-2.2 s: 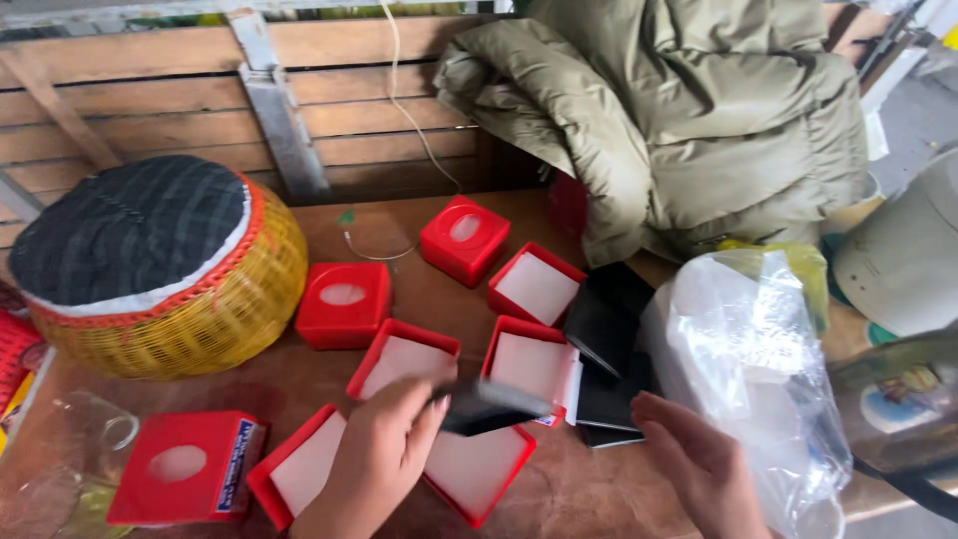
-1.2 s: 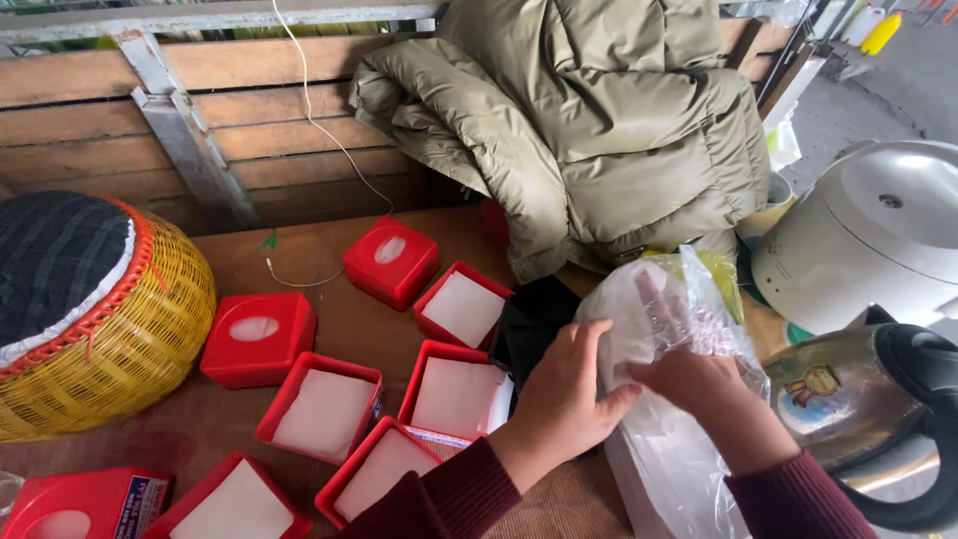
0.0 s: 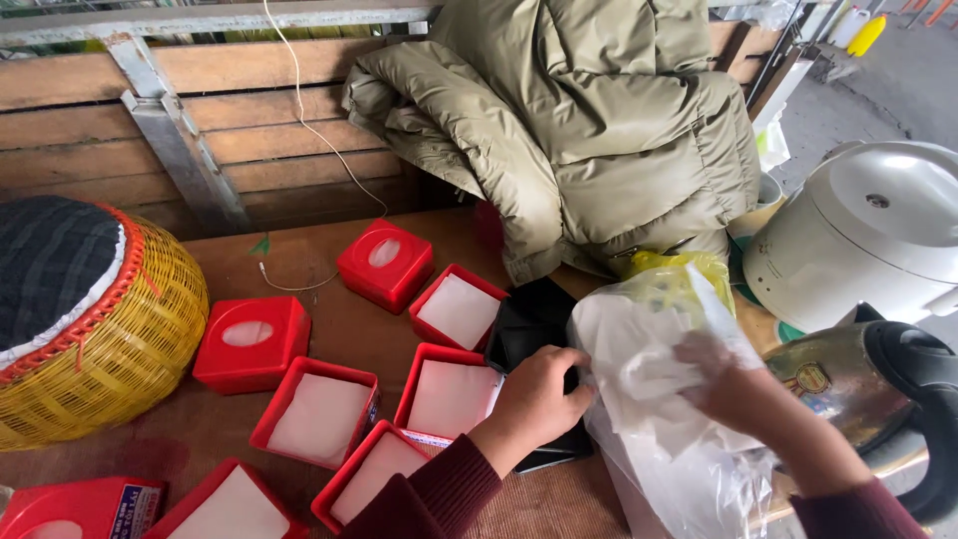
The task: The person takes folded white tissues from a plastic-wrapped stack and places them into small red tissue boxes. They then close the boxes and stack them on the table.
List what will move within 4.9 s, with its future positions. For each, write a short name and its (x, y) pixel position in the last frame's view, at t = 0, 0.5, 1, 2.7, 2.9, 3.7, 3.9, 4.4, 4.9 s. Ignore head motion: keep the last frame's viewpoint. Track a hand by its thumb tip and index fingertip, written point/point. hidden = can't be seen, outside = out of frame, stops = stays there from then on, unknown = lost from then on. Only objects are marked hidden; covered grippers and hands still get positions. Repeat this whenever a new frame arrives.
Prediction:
crumpled bunch of white tissues: (647, 359) (639, 361) (656, 352) (649, 357) (644, 380) (667, 381) (558, 389) (420, 402) (404, 431)
plastic-wrapped tissue stack: (671, 427) (673, 425) (673, 426) (672, 428) (669, 428) (649, 406) stops
left hand: (594, 387)/(589, 368) (603, 385)/(588, 364) (621, 399)/(615, 389) (586, 418)/(581, 435) (586, 396)/(592, 352) (535, 349)/(560, 349) (468, 393)/(503, 336) (365, 402)/(383, 367) (379, 406)/(384, 388)
right hand: (686, 387)/(678, 358) (641, 407)/(638, 325) (726, 387)/(694, 359) (724, 348)/(682, 325) (693, 408)/(658, 359) (675, 410)/(656, 347) (557, 410)/(534, 368) (466, 411)/(448, 390) (439, 479)/(449, 421)

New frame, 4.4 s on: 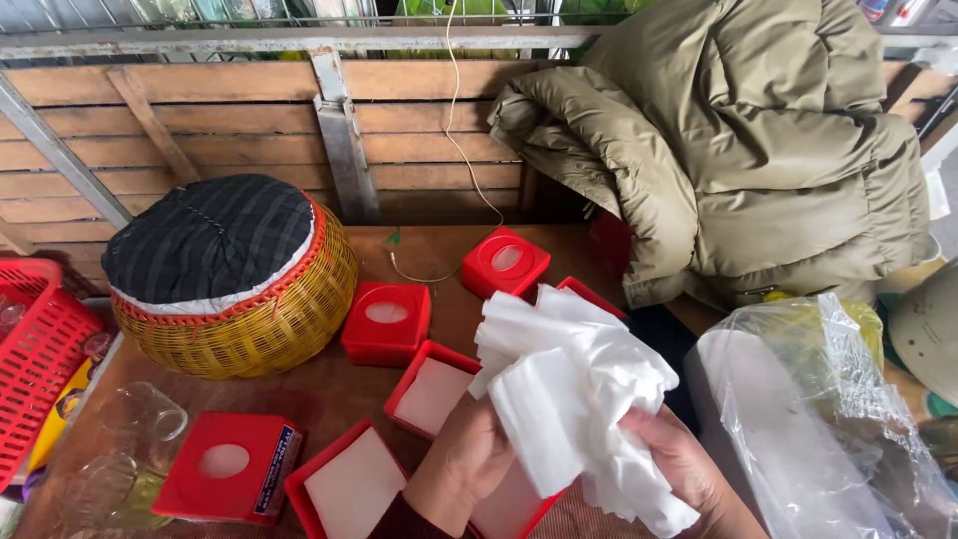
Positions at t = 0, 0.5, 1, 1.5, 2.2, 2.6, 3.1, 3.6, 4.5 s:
crumpled bunch of white tissues: (576, 397) (547, 422) (557, 419) (614, 360) (614, 267) (630, 275) (610, 276) stops
plastic-wrapped tissue stack: (793, 442) (793, 442) (793, 442) (793, 442) (793, 442) (793, 442) (889, 450) (911, 461) (950, 491)
left hand: (533, 385)/(544, 358) (539, 393)/(537, 378) (558, 385)/(556, 363) (635, 382)/(628, 353) (592, 264)/(595, 262) (625, 289)/(613, 237) (776, 508)/(818, 479) (824, 538)/outside (792, 476)/(817, 462)
right hand: (617, 414)/(591, 392) (566, 476)/(576, 424) (545, 439)/(564, 371) (665, 390)/(669, 335) outside/(911, 536) (934, 524)/(901, 494) outside/(788, 502) outside outside

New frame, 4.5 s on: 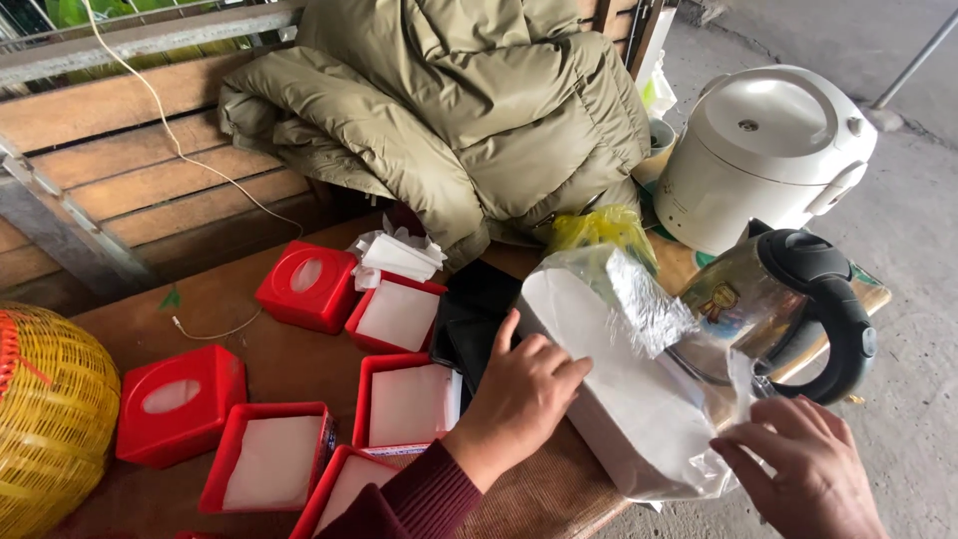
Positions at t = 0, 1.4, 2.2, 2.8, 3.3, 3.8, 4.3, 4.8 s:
plastic-wrapped tissue stack: (621, 374) (616, 371) (611, 366) (601, 365) (625, 377) (583, 365) (569, 349) (569, 358)
left hand: (575, 385)/(587, 365) (567, 353)/(557, 351) (648, 430)/(618, 436) (655, 490)/(638, 439) (607, 453)/(588, 465) (647, 503)/(635, 467) (626, 473)/(604, 465) (624, 518)/(636, 481)
right hand: (714, 445)/(725, 440) (598, 390)/(599, 379) (676, 439)/(692, 445) (685, 437)/(684, 434) (789, 488)/(787, 482) (701, 512)/(703, 511) (652, 483)/(651, 482) (661, 485)/(664, 475)

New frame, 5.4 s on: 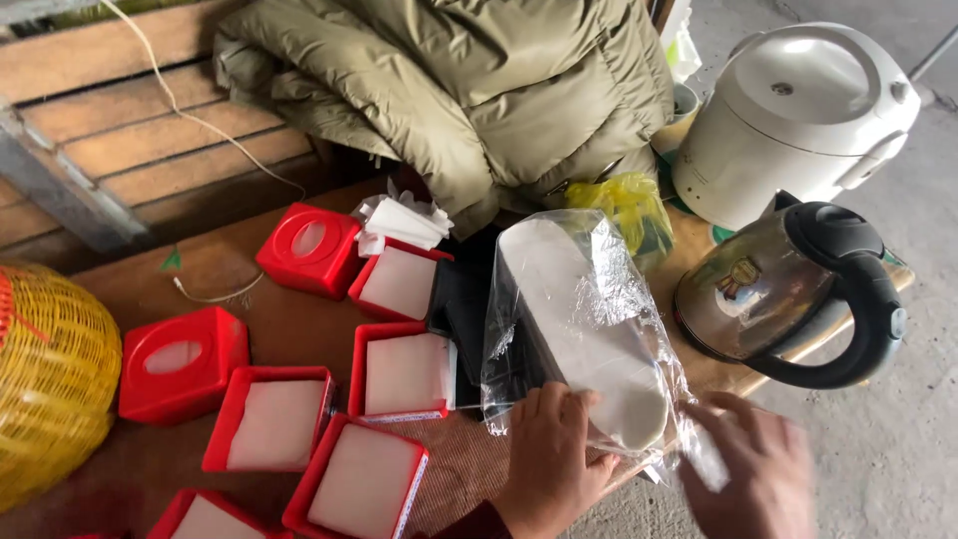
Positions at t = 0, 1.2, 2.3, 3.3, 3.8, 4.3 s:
plastic-wrapped tissue stack: (581, 329) (571, 331) (577, 329) (568, 323) (561, 309) (558, 317)
folded white tissue bundle: hidden hidden hidden (635, 432) (637, 383) (426, 348)
left hand: (609, 464)/(590, 401) (568, 415)/(578, 385) (569, 398)/(582, 385) (593, 413)/(602, 409) (596, 434)/(603, 411) outside
right hand: (683, 456)/(686, 401) (631, 459)/(624, 416) (614, 443)/(588, 422) (677, 456)/(634, 403) unknown

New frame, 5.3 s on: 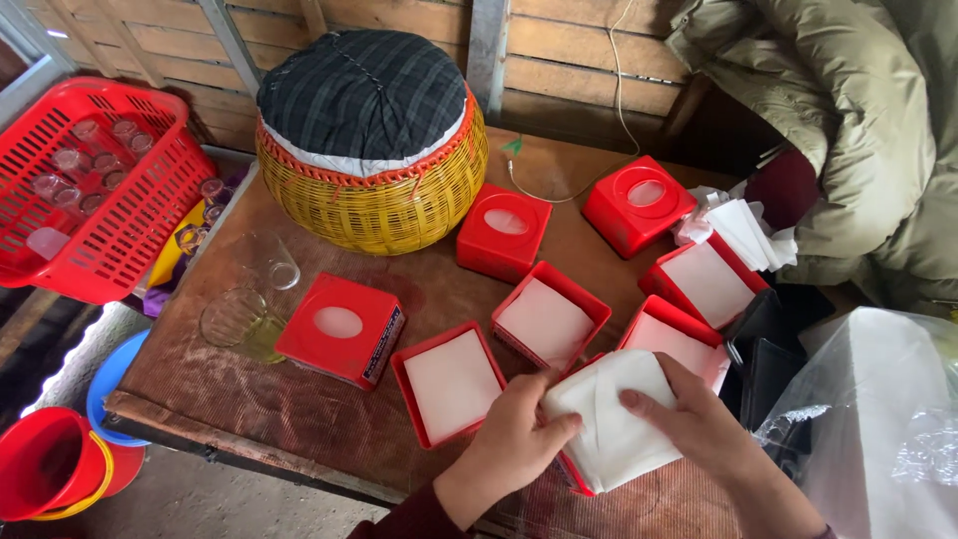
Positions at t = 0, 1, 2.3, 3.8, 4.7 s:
folded white tissue bundle: (614, 419) (605, 411) (587, 428) (576, 448) (581, 451)
left hand: (577, 419)/(570, 377) (592, 477)/(595, 428) (605, 513)/(616, 425) (548, 425)/(540, 404) (542, 439)/(549, 421)
right hand: (624, 393)/(621, 378) (606, 447)/(622, 437) (645, 473)/(646, 447) (589, 453)/(570, 388) (584, 458)/(561, 393)

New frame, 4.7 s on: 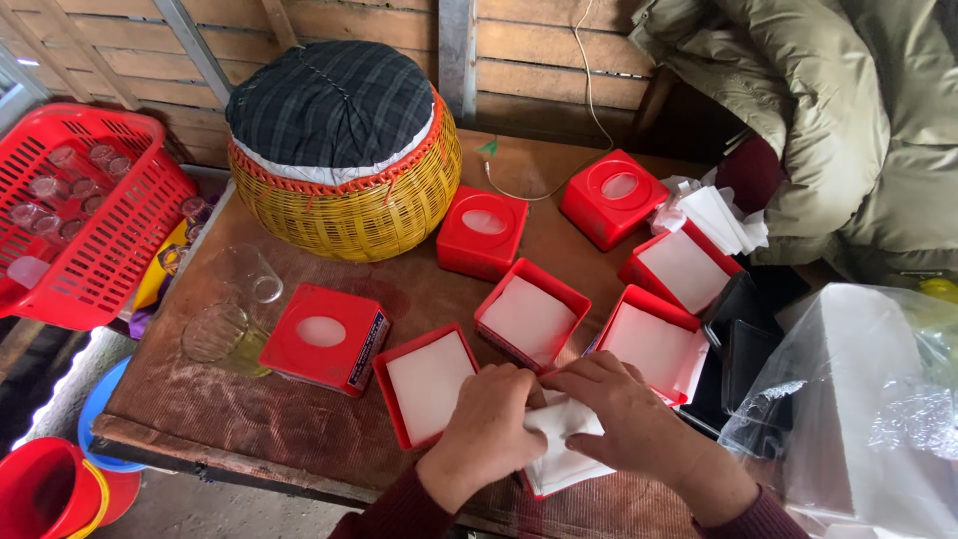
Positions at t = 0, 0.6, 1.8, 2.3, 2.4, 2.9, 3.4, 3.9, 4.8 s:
thin folded white tissue bundle: hidden (607, 509) (751, 337) (619, 373) (602, 373) (438, 380) (432, 378) (438, 381) (493, 380)
left hand: (527, 432)/(533, 414) (516, 451)/(534, 431) (589, 429)/(592, 380) (612, 400)/(624, 345) (598, 383)/(602, 350) (425, 365)/(407, 342) (425, 376)/(371, 332) (432, 395)/(422, 358) outside/(866, 508)
right hand: (569, 448)/(543, 386) (614, 520)/(613, 506) (748, 366)/(756, 318) (628, 412)/(625, 369) (609, 406)/(614, 365) (527, 406)/(522, 360) (532, 444)/(521, 417) (562, 461)/(558, 426) outside/(952, 524)

